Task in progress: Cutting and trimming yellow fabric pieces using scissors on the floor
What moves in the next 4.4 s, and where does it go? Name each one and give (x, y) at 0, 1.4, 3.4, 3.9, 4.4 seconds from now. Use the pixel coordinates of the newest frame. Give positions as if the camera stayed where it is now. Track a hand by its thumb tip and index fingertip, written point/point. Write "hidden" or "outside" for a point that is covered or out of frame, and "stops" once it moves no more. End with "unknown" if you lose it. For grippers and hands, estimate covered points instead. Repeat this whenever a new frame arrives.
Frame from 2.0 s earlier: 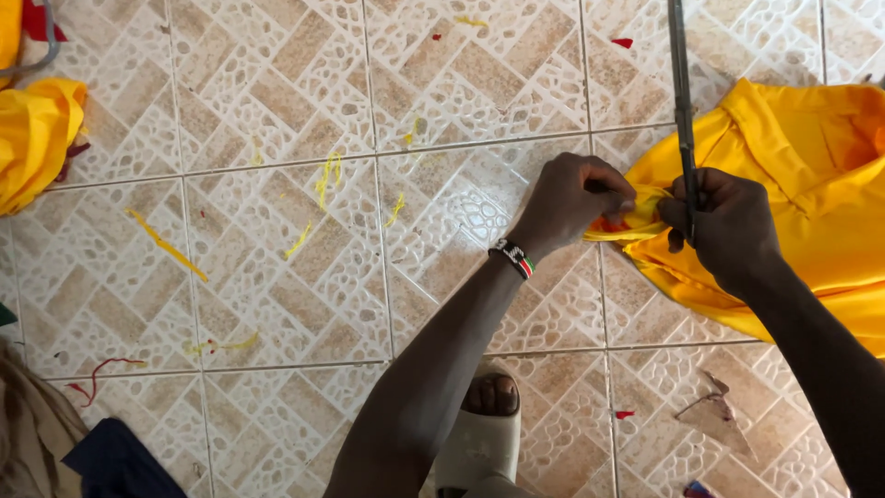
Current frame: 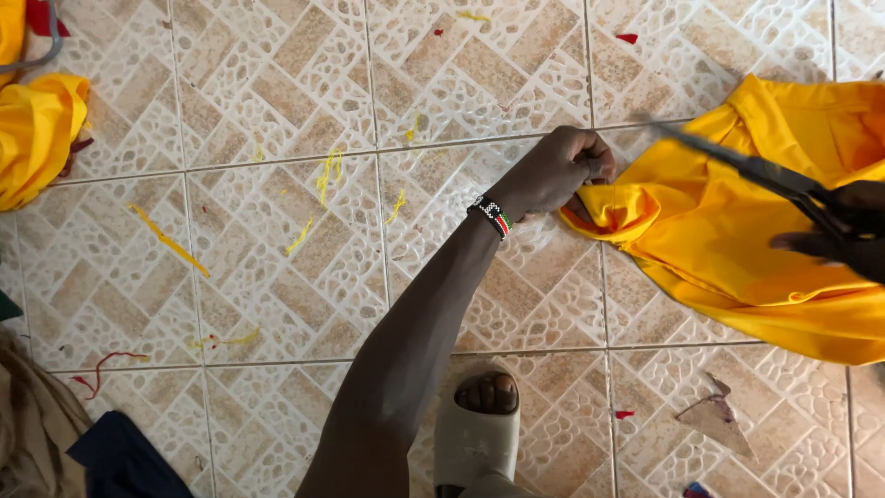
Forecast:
large black-handled scissors: (774, 176) (713, 103) hidden (747, 120) (658, 174)
yellow collared shirt: (781, 228) (791, 284) (796, 239) (766, 268) (797, 234)
left hand: (605, 161)/(610, 170) (637, 199)/(645, 164) (620, 175)/(616, 141) (616, 189)/(656, 152) (531, 233)/(529, 220)
right hand: (770, 237)/(802, 229) (674, 191)/(718, 184) unknown

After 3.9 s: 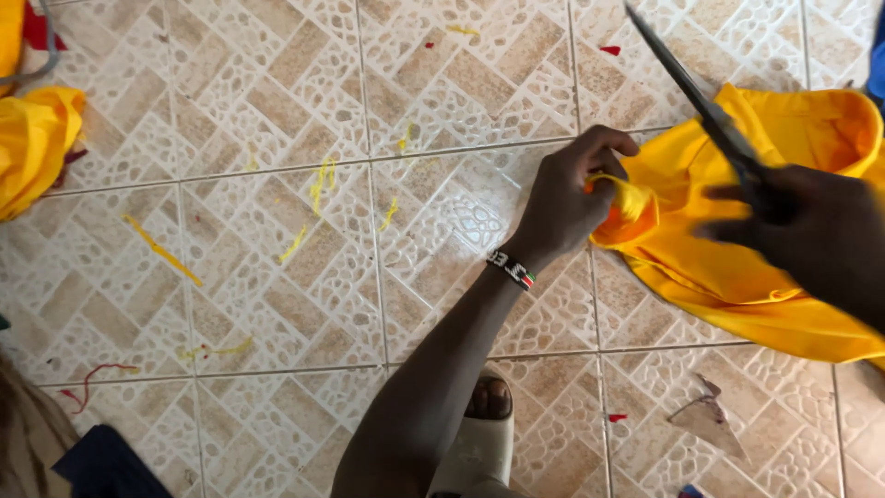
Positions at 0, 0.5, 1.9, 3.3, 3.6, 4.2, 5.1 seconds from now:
large black-handled scissors: (719, 125) (638, 177) (657, 264) (644, 264) stops
yellow collared shirt: (740, 263) (772, 232) (789, 229) stops
left hand: (597, 191)/(633, 155) (518, 236)/(515, 223) (614, 207)/(610, 125) (613, 238)/(617, 159) (616, 240)/(613, 160) (607, 226)/(610, 173) (624, 235)/(627, 180)
right hand: (725, 228)/(737, 197) (626, 253)/(638, 248) (637, 327)/(678, 343) (622, 336)/(681, 333) (628, 340)/(689, 338) (621, 331)/(686, 342) (628, 338)/(691, 336)

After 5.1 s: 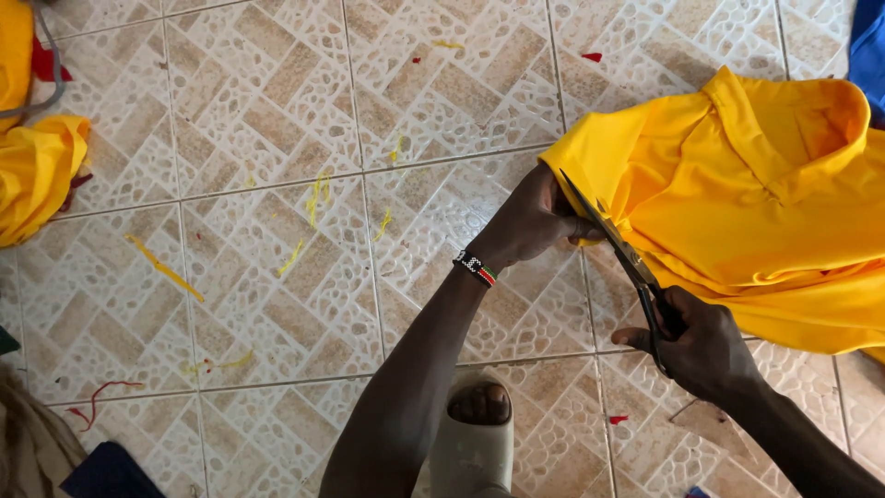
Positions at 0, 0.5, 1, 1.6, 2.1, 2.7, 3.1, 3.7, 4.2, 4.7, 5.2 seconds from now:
left hand: (605, 234)/(606, 180) (588, 230)/(592, 182) (600, 235)/(595, 180) (595, 232)/(591, 197) (600, 232)/(597, 176) (599, 228)/(588, 168) (600, 229)/(585, 176) (597, 231)/(591, 175) (600, 224)/(596, 179) (599, 231)/(596, 168) (600, 241)/(599, 176)
right hand: (617, 337)/(679, 332) (614, 346)/(671, 339) (613, 339)/(673, 334) (610, 327)/(666, 332) (608, 334)/(666, 332) (619, 343)/(677, 334) (621, 337)/(674, 340) (613, 327)/(668, 333) (604, 334)/(655, 334) (614, 331)/(672, 336) (611, 330)/(668, 331)

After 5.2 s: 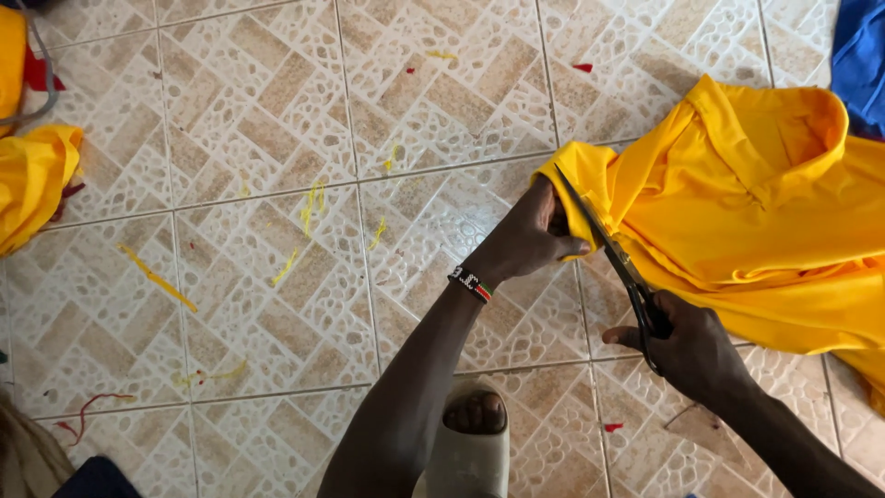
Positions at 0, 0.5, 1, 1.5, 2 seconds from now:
left hand: (592, 248)/(590, 184) (582, 224)/(583, 182) (594, 241)/(591, 184) stops

